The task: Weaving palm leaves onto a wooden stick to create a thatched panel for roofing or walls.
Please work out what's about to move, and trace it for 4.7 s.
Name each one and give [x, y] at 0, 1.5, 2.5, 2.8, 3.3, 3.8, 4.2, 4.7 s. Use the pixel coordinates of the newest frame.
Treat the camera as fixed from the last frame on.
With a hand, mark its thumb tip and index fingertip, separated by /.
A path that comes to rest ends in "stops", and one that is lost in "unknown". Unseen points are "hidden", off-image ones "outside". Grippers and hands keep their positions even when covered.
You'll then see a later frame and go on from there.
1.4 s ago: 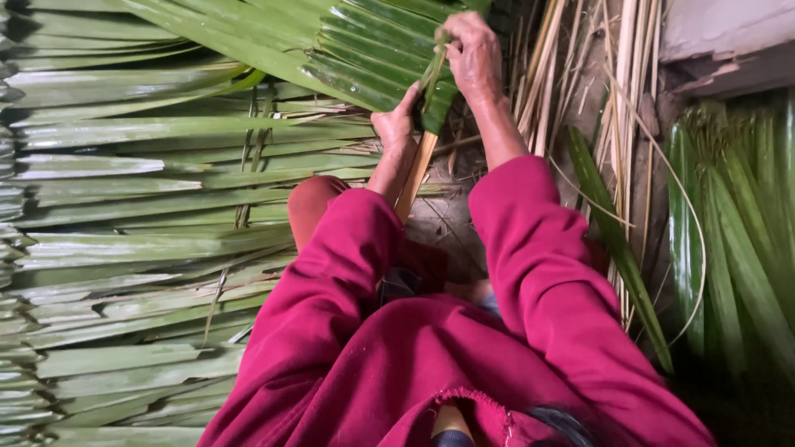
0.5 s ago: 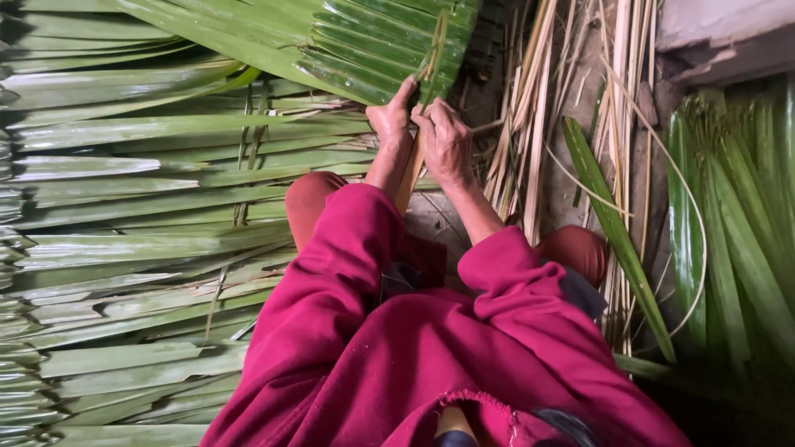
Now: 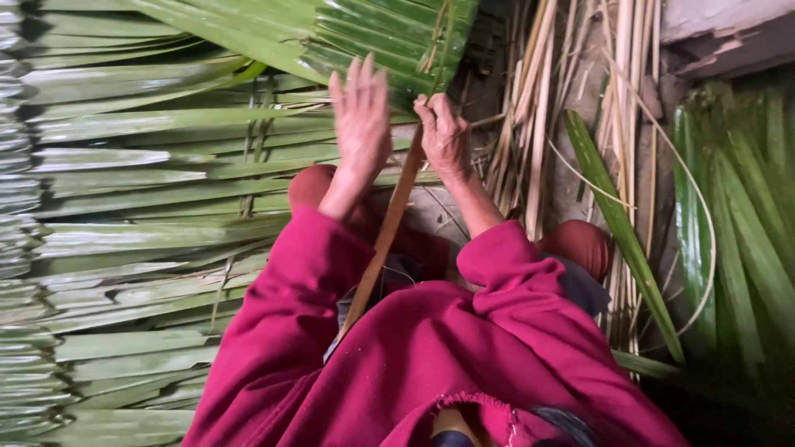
palm thatch panel on a wooden stick: [385, 43] [392, 52] [389, 58] [388, 60] [389, 60] [387, 48] [385, 23] [385, 26]
thin green stitching strip: [435, 50] [418, 76] [412, 90] [411, 91] [411, 92] [384, 31] hidden hidden
left hand: [367, 100]/[376, 65] [415, 95]/[426, 61] [425, 93]/[429, 62] [423, 91]/[428, 62] [420, 92]/[429, 62] [409, 87]/[428, 52] [409, 47]/[431, 9] [398, 49]/[412, 4]
right hand: [420, 106]/[424, 107] [407, 130]/[412, 135] [396, 155]/[404, 160] [394, 159]/[400, 164] [391, 166]/[395, 163] [427, 164]/[413, 160] [429, 125]/[415, 121] [433, 125]/[437, 118]

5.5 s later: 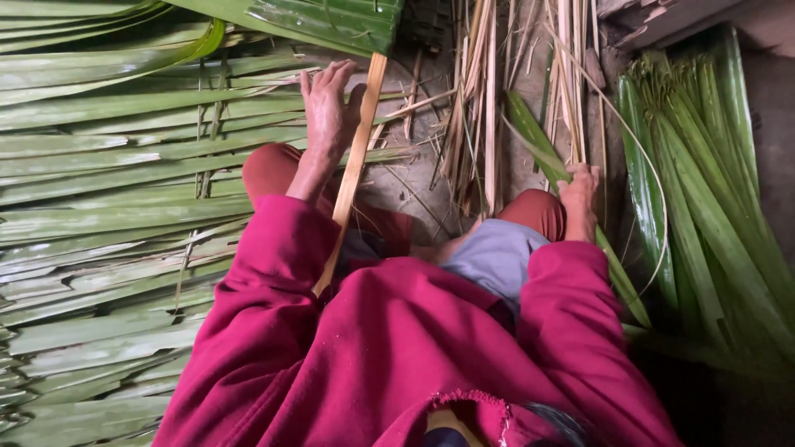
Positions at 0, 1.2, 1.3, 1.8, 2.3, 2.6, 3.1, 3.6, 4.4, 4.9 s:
long narrow green palm leaf: [575, 199] [394, 169] [402, 172] [424, 175] [417, 191] [427, 197] [425, 189] [395, 161] [408, 149] [413, 141]
small bunch of green palm leaves: [646, 199] [646, 199] [646, 199] [641, 184] [665, 199] [685, 188] [731, 178] [495, 208] [494, 150] [494, 150]
thin curved pale strip: [651, 168] [651, 168] [651, 168] [651, 168] [651, 168] [651, 168] [743, 32] [680, 56] [611, 83] [621, 121]
left hand: [362, 90]/[357, 69] [409, 120]/[414, 103] [420, 126]/[424, 113] [426, 123]/[432, 112] [404, 137]/[422, 119] [407, 137]/[422, 120] [403, 131]/[417, 113] [403, 125]/[413, 110] [422, 128]/[428, 126] [423, 118]/[427, 117]
right hand: [564, 185]/[570, 172] [613, 194]/[652, 163] [609, 196]/[637, 167] [664, 179]/[693, 151] [652, 193]/[716, 150] [681, 188]/[727, 152] [754, 176]/[784, 141] [585, 147]/[603, 102] [617, 118]/[616, 107] [545, 138]/[557, 121]

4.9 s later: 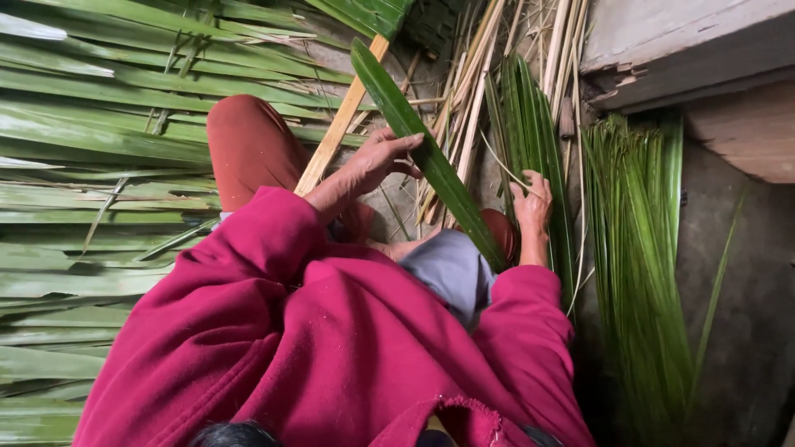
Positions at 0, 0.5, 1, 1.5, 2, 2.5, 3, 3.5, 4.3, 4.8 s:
long narrow green palm leaf: [429, 156] [434, 149] [445, 152] [469, 141] [474, 149] [465, 155] [444, 142] [401, 96] stops
broad green palm leaf: hidden [539, 169] [556, 154] [530, 140] [503, 149] [498, 159] [512, 151] [412, 86] stops
left hand: [427, 138]/[429, 138] [436, 132]/[436, 134] [447, 126]/[446, 128] [476, 121]/[481, 115] [476, 128]/[478, 128] [463, 130]/[462, 134] [410, 111]/[405, 124] [341, 50]/[340, 62] [347, 50]/[344, 59] [348, 51]/[349, 57]
right hand: [511, 186]/[525, 174] [509, 185]/[527, 176] [564, 176]/[563, 172] [545, 161]/[555, 139] [516, 170]/[525, 153] [511, 169]/[518, 151] [476, 123]/[478, 101] [418, 88]/[418, 61] [413, 89]/[419, 68] [413, 90]/[423, 84]

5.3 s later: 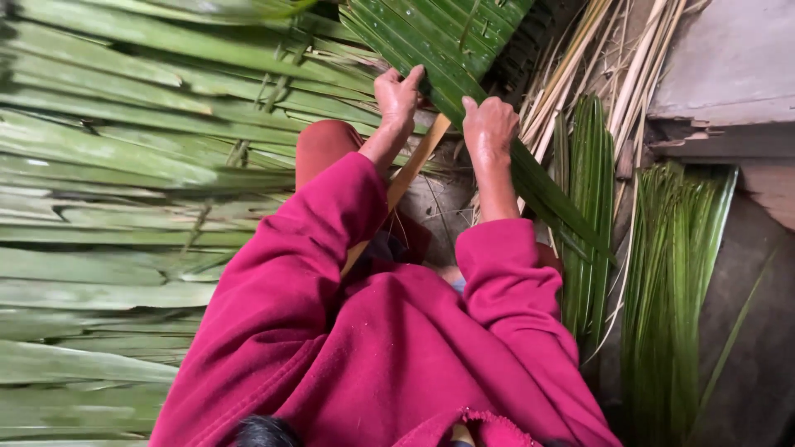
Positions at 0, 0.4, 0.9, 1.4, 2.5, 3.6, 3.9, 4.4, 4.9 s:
long narrow green palm leaf: [460, 118] [462, 114] [459, 116] [457, 115] [448, 109] [436, 102] [430, 75] [432, 57] [384, 80]
broad green palm leaf: [470, 106] [473, 101] [470, 105] [470, 105] [460, 98] [452, 95] [442, 62] [438, 41] [395, 67]
left hand: [419, 70]/[416, 76] [422, 69]/[421, 74] [423, 70]/[420, 77] [427, 68]/[426, 73] [451, 86]/[439, 110] [449, 84]/[439, 102] [446, 57]/[437, 47] [458, 52]/[451, 60] [418, 70]/[417, 85]
right hand: [468, 103]/[481, 121] [467, 87]/[479, 108] [461, 85]/[484, 109] [460, 86]/[480, 106] [465, 90]/[477, 122] [460, 87]/[466, 95] [470, 96]/[478, 113] [473, 94]/[467, 85] [480, 110]/[485, 101]

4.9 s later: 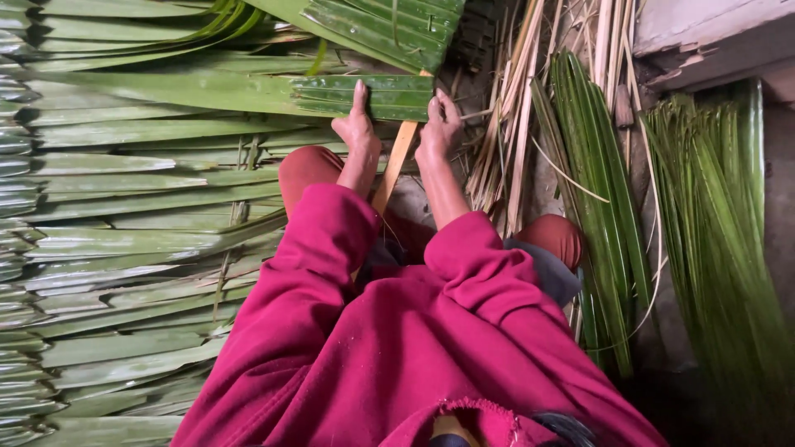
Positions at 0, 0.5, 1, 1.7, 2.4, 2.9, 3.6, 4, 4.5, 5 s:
palm thatch panel on a wooden stick: [391, 27] [391, 27] [383, 34] [384, 32] [379, 29] [380, 3] [396, 17] [396, 21] stops
thin green stitching strip: [395, 22] [395, 22] [395, 22] [395, 22] [395, 22] outside [513, 57] [498, 78] [488, 92] [478, 86]
long narrow green palm leaf: [335, 104] [342, 74] hidden hidden hidden hidden hidden hidden hidden hidden
broad green palm leaf: [342, 89] [344, 60] hidden hidden hidden hidden hidden hidden hidden hidden
left hand: [360, 85]/[368, 98] [363, 56]/[364, 76] [368, 39]/[358, 61] [372, 46]/[371, 67] [408, 62]/[407, 75] [417, 57]/[416, 79] [428, 57]/[426, 80] [427, 75]/[421, 62] stops
right hand: [435, 100]/[438, 90] [437, 87]/[444, 78] [439, 80]/[447, 73] [431, 56]/[435, 56] [423, 59]/[428, 58] outside [464, 29]/[460, 24] [458, 49]/[461, 46] [454, 56]/[457, 54] [453, 56]/[454, 55]

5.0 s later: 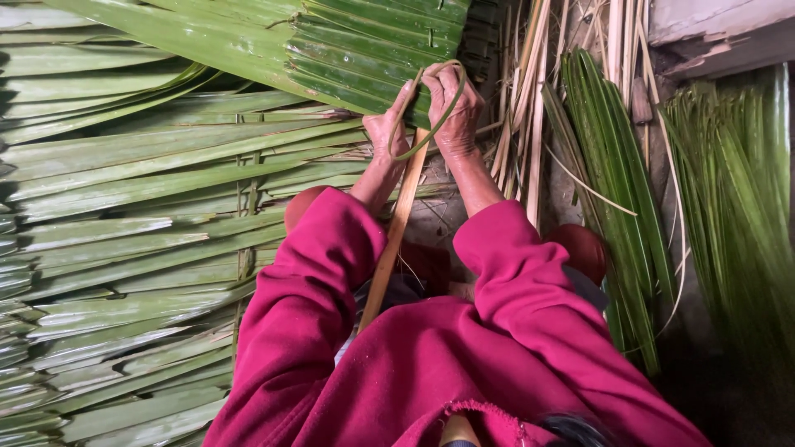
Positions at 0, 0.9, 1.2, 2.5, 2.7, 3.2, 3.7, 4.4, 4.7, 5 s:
thin green stitching strip: [455, 102] [414, 97] [400, 85] [450, 96] [451, 98] [454, 101] [454, 103] [429, 74] [420, 67] [404, 65]
left hand: [408, 99]/[405, 84] [414, 91]/[404, 103] [403, 83]/[401, 73] [406, 80]/[404, 84] [405, 81]/[402, 81] [402, 78]/[402, 84] [400, 78]/[400, 89] [396, 81]/[394, 88] [396, 83]/[401, 94] [396, 84]/[399, 94]
right hand: [427, 77]/[428, 76] [455, 92]/[445, 72] [426, 125]/[433, 102] [422, 107]/[422, 96] [425, 111]/[424, 101] [426, 110]/[427, 97] [426, 113]/[427, 95] [433, 89]/[433, 85] [405, 135]/[406, 133] [411, 144]/[412, 134]

